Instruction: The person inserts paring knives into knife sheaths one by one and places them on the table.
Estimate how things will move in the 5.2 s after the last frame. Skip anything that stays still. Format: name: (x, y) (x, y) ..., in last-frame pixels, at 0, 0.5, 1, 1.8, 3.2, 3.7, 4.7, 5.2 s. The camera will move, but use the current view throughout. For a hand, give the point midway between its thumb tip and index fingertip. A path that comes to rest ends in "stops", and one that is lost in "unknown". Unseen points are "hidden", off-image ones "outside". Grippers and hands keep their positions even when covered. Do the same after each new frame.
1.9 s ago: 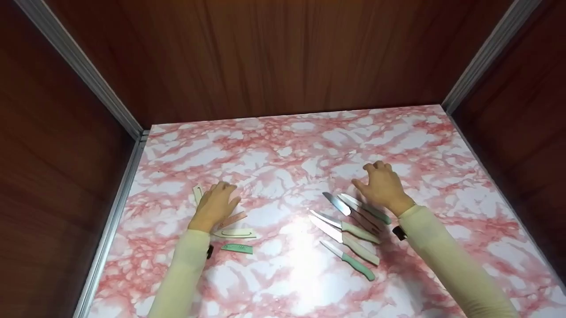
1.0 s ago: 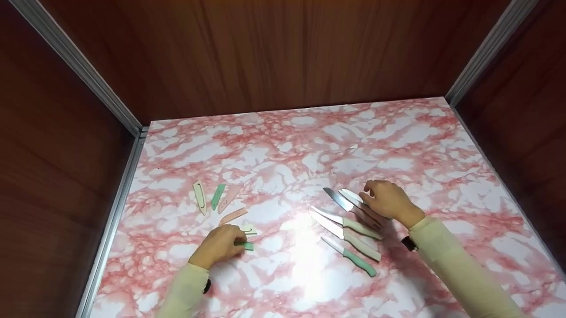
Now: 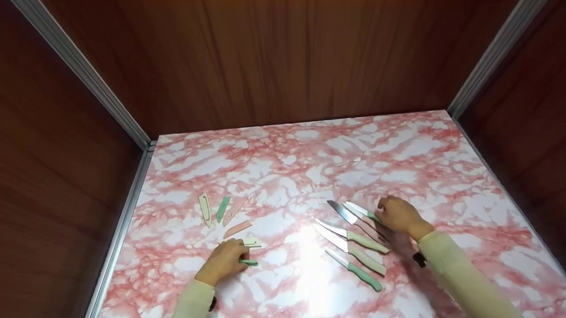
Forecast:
green knife sheath: (245, 261) (242, 244) (236, 221) (256, 203) (302, 210) (302, 211) (307, 216) (307, 217)
green-handled paring knife: (369, 214) (369, 214) (368, 214) (372, 204) (340, 205) (338, 207) (337, 212) (335, 213)
left hand: (252, 259) (248, 244) (242, 220) (264, 200) (307, 208) (309, 210) (313, 212) (314, 213)
right hand: (380, 207) (382, 213) (379, 214) (382, 207) (352, 204) (351, 205) (347, 210) (345, 211)

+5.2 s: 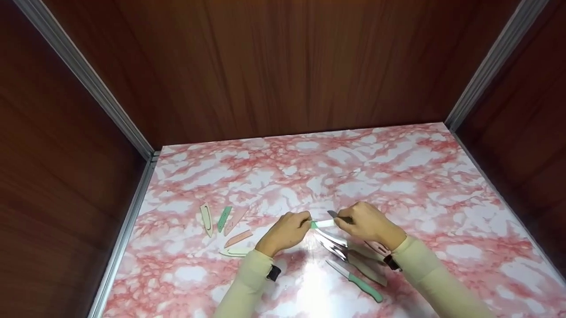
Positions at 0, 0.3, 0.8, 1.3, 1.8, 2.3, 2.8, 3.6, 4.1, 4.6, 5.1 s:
green knife sheath: (307, 225) (307, 226) (309, 226) (308, 224) (309, 223) (309, 222) (310, 222) (303, 215) (301, 187) (311, 172) (318, 169)
green-handled paring knife: (335, 222) (333, 222) (331, 224) (329, 222) (328, 221) (325, 221) (323, 219) (318, 212) (319, 188) (322, 176) (326, 176)
left hand: (314, 222) (314, 222) (316, 222) (315, 220) (316, 220) (316, 220) (316, 219) (307, 213) (281, 214) (258, 219) (244, 222)
right hand: (345, 220) (342, 220) (341, 222) (337, 219) (339, 219) (337, 219) (334, 219) (325, 213) (327, 191) (331, 179) (336, 182)

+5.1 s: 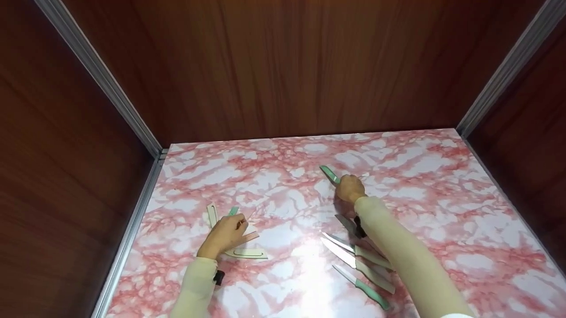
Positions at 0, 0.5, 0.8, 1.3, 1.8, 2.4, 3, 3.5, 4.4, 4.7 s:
green knife sheath: (232, 214) (232, 214) (232, 214) (232, 214) (232, 214) (238, 212) (248, 206) (281, 205) (306, 208) (314, 208)
green-handled paring knife: (360, 285) (360, 285) (360, 285) (360, 285) (360, 285) (360, 285) (360, 285) (360, 285) (354, 285) (352, 271)
left hand: (251, 223) (243, 215) (237, 211) (240, 208) (237, 208) (237, 211) (244, 204) (268, 202) (295, 213) (303, 215)
right hand: (345, 185) (340, 185) (338, 184) (343, 182) (359, 191) (370, 218) (368, 266) (368, 279) (361, 283) (358, 275)

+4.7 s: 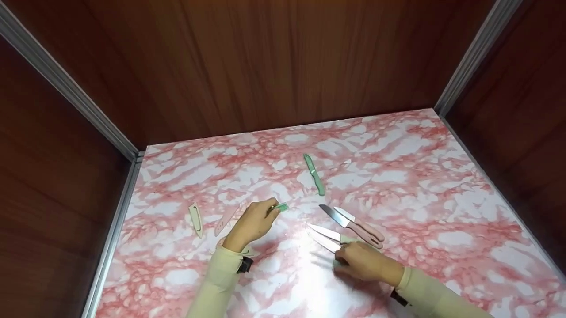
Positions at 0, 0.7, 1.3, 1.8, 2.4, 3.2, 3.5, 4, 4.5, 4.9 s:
green knife sheath: (278, 209) (292, 209) (294, 212) (295, 215) (296, 218) (296, 220) (296, 221) stops
green-handled paring knife: (337, 260) (337, 211) (336, 210) (335, 212) (331, 214) (327, 216) (326, 217) (324, 217) stops
left hand: (283, 209) (296, 210) (301, 212) (304, 215) (304, 216) (305, 217) (306, 218) stops
right hand: (343, 264) (341, 211) (339, 208) (340, 212) (342, 214) (335, 216) (335, 217) (333, 219) stops

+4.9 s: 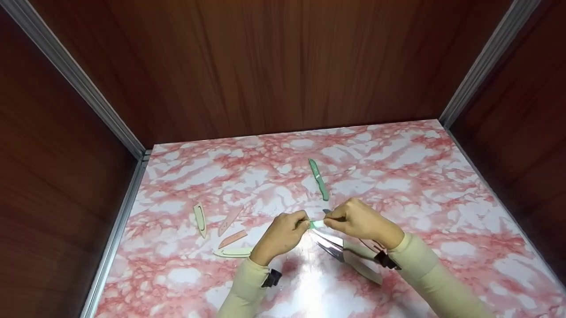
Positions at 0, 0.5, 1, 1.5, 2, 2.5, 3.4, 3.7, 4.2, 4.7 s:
green knife sheath: (305, 225) (307, 226) (309, 225) (308, 223) (308, 215) (321, 192) (338, 170) (335, 169) stops
green-handled paring knife: (325, 223) (324, 223) (323, 223) (322, 221) (327, 212) (338, 193) (348, 177) (344, 177) (336, 179) (337, 178)
left hand: (313, 223) (316, 223) (317, 223) (316, 222) (297, 217) (272, 218) (251, 240) (251, 243) stops
right hand: (336, 223) (332, 225) (329, 225) (327, 222) (331, 211) (344, 192) (355, 177) (350, 178) (344, 179) (344, 179)

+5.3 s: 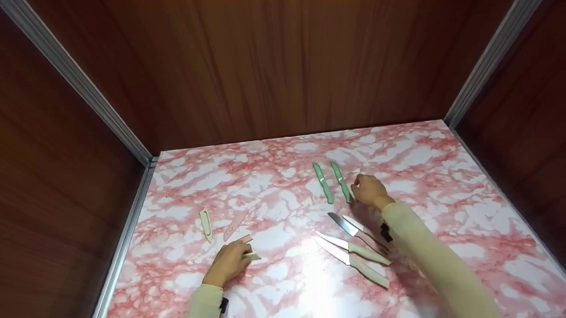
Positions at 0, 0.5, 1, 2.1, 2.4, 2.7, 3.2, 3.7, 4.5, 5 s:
cream knife sheath: (247, 256) (254, 243) (272, 226) (272, 225) (270, 227) (274, 225) (284, 226) (287, 224) (289, 231) (288, 238)
cream-handled paring knife: (351, 247) (351, 247) (351, 247) (352, 250) (352, 240) (349, 228) (346, 224) (346, 224) (346, 230) (344, 233)
left hand: (255, 254) (262, 240) (279, 224) (281, 227) (282, 228) (288, 225) (296, 226) (300, 226) (301, 233) (302, 236)
right hand: (357, 183) (357, 206) (361, 238) (360, 248) (360, 240) (356, 228) (351, 223) (351, 224) (352, 229) (351, 232)

